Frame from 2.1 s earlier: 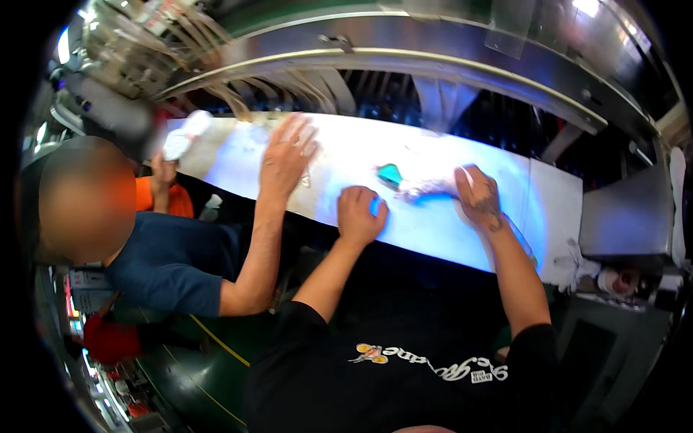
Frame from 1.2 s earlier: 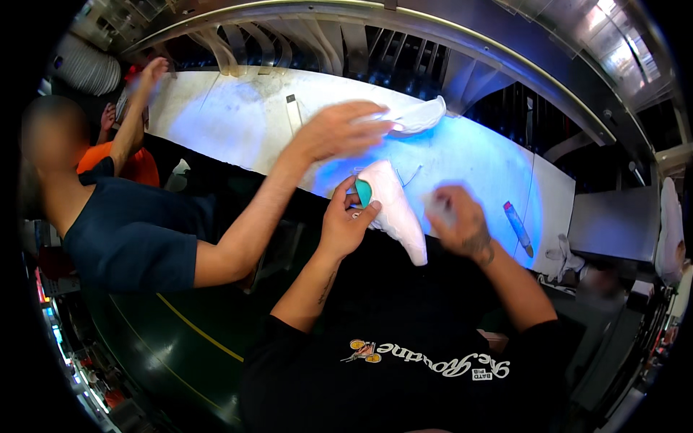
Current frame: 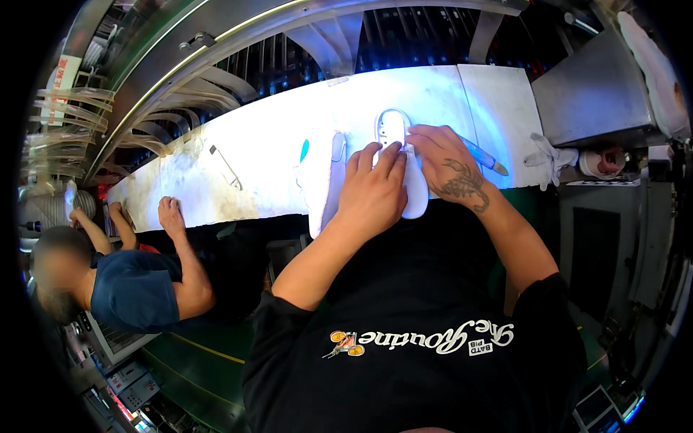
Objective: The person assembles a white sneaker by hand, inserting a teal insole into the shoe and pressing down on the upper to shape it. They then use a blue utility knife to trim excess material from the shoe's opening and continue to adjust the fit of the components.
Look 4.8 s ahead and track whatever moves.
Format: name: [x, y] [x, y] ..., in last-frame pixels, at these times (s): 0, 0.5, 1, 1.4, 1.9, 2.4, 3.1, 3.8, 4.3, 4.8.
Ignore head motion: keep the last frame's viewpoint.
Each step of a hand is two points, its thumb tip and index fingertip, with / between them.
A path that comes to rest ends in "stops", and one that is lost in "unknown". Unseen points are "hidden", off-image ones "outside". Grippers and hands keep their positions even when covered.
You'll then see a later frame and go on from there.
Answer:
white sneaker upper on teal last: [322, 181] [322, 181] [322, 181] [322, 181] [322, 181] [322, 181] [322, 181] [322, 181] [336, 201] [333, 212]
white shoe sole: [401, 162] [416, 162] [400, 154] [389, 149] [358, 153] [286, 197] [354, 173] [403, 173] [432, 188] [391, 169]
left hand: [399, 188]/[402, 155] [389, 184]/[389, 163] [409, 199]/[393, 169] [411, 203]/[393, 169] [413, 201]/[401, 167] [427, 214]/[418, 196] [418, 205]/[410, 177] [416, 209]/[408, 178] [343, 154]/[342, 143] [356, 166]/[361, 157]
right hand: [426, 159]/[410, 140] [411, 154]/[402, 138] [387, 137]/[390, 125] [391, 137]/[391, 127] [411, 129]/[419, 112] [429, 136]/[428, 128] [428, 154]/[418, 148] [413, 154]/[402, 137] [416, 179]/[410, 151] [395, 175]/[391, 164]

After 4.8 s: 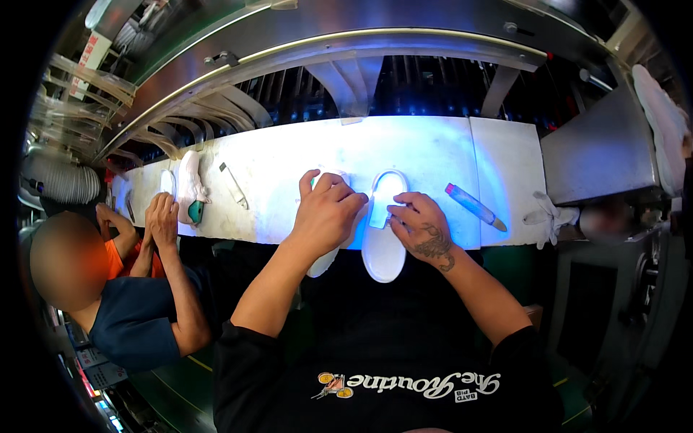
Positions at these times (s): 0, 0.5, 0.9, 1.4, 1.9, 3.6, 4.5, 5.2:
white shoe sole: [384, 225] [368, 228] [366, 228] stops
left hand: [356, 209]/[363, 201] [356, 212]/[359, 208] [352, 211]/[357, 208] [347, 208]/[351, 201] [346, 207]/[351, 199] [348, 210]/[354, 206] [354, 216]/[352, 210] [356, 210]/[355, 204]
right hand: [394, 222]/[391, 210] [374, 219]/[372, 208] [372, 216]/[373, 208] [370, 211]/[371, 205] [366, 211]/[367, 208] [366, 216]/[365, 211] [366, 211]/[369, 207] [370, 220]/[369, 200]

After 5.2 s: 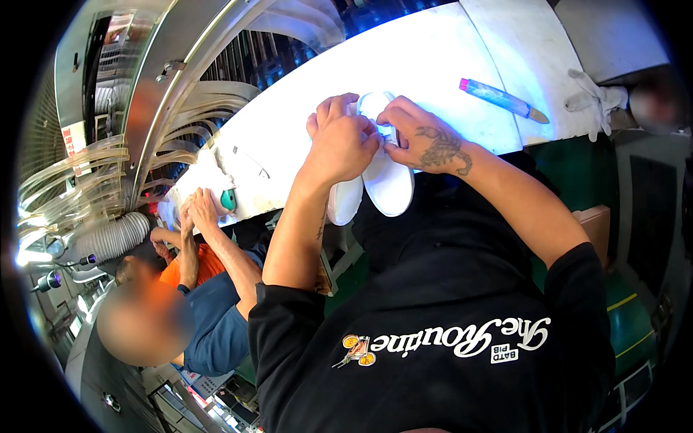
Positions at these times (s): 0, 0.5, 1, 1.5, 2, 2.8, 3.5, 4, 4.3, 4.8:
left hand: [371, 139]/[369, 133] [367, 134]/[363, 130] [365, 134]/[364, 129] [362, 124]/[361, 114] [361, 139]/[360, 130] [358, 136]/[365, 126] [363, 138]/[370, 131] [374, 140]/[378, 130] [370, 142]/[373, 134] [366, 133]/[369, 123]
right hand: [390, 145]/[381, 124] [389, 146]/[388, 138] [381, 135]/[385, 128] [383, 133]/[382, 130] [382, 132]/[383, 127] [384, 133]/[382, 129] [389, 135]/[386, 133] [391, 136]/[390, 133] [387, 138]/[386, 135] [387, 133]/[386, 126]

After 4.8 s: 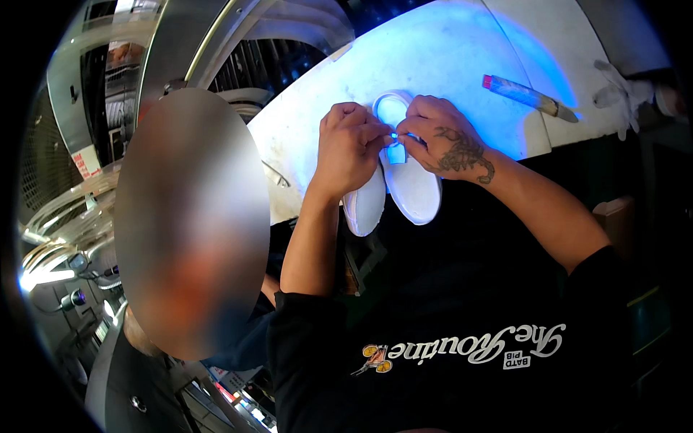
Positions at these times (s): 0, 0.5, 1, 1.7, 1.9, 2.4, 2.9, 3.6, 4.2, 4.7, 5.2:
white sneaker upper on teal last: [365, 204] [383, 196] [365, 208] [370, 167] [367, 174] [345, 143] [405, 192] [429, 220] [432, 230] [427, 225] [422, 221]
white shoe sole: [408, 162] [432, 162] [405, 156] [413, 157] [413, 157] [420, 144] [462, 244] [458, 267] [453, 269] [448, 267] [443, 261]
left hand: [386, 142]/[388, 131] [403, 146]/[408, 139] [376, 151]/[375, 139] [387, 164]/[374, 146] [388, 220]/[355, 210] [354, 185]/[332, 166] [426, 244]/[424, 217] [450, 293]/[428, 272] [443, 283]/[425, 278] [435, 279]/[414, 275] [423, 272]/[392, 264]
right hand: [408, 141]/[407, 134] [425, 132]/[423, 130] [411, 142]/[409, 130] [436, 170]/[430, 156] [503, 236]/[496, 225] [448, 201]/[433, 198] [469, 263]/[460, 247] [457, 290]/[465, 265] [451, 280]/[461, 271] [441, 280]/[454, 272] [440, 268]/[469, 247]

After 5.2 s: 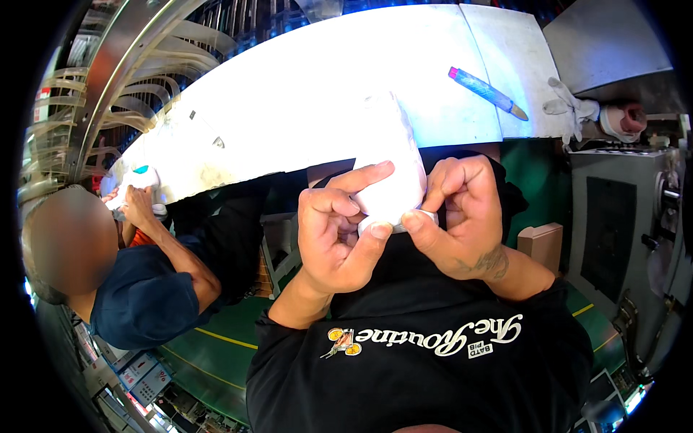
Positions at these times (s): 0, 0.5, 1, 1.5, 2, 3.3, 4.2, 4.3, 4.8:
white sneaker upper on teal last: [389, 158] [406, 175] [419, 172] [427, 169] [434, 167] [453, 155] [457, 157] [457, 158] [471, 161]
white shoe sole: [396, 224] [406, 230] [432, 221] [436, 222] [450, 212] [465, 200] [477, 200] [472, 202] [468, 202]
left hand: [382, 222]/[349, 206] [422, 244]/[395, 204] [437, 226]/[395, 209] [440, 236]/[405, 221] [449, 214]/[409, 193] [460, 205]/[427, 187] [443, 194]/[422, 180] [446, 196]/[420, 176] [459, 188]/[445, 178]
right hand: [403, 218]/[437, 192] [428, 215]/[430, 171] [429, 237]/[435, 176] [448, 237]/[452, 179] [460, 223]/[464, 174] [495, 201]/[480, 163] [493, 191]/[493, 171] [497, 196]/[495, 176] [484, 217]/[496, 152]

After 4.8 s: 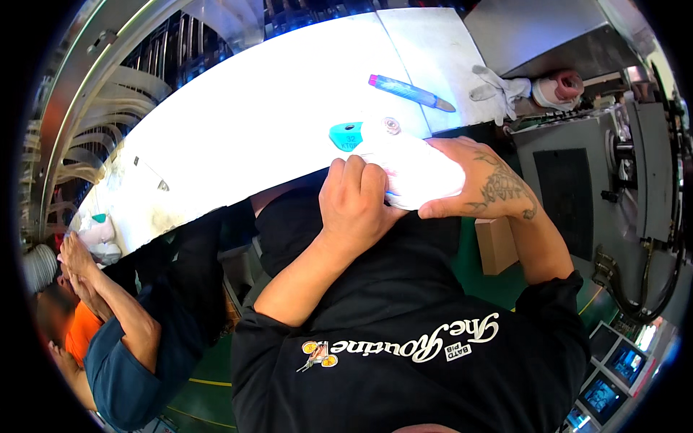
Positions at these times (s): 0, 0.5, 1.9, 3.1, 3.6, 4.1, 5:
white sneaker upper on teal last: [403, 162] [407, 154] [372, 182] [332, 182] [357, 188] [348, 191] [307, 177]
white shoe sole: [409, 202] [406, 195] [385, 230] [336, 244] [362, 252] [353, 264] [306, 232]
left hand: [396, 191]/[379, 185] [400, 186]/[388, 181] [373, 209]/[334, 205] [302, 265]/[313, 194] [376, 254]/[355, 202] [369, 270]/[343, 226] [332, 244]/[290, 205]
right hand: [425, 214]/[427, 148] [417, 203]/[429, 152] [422, 218]/[396, 163] [328, 261]/[352, 225] [375, 258]/[389, 245] [362, 253]/[383, 227] [323, 232]/[328, 197]

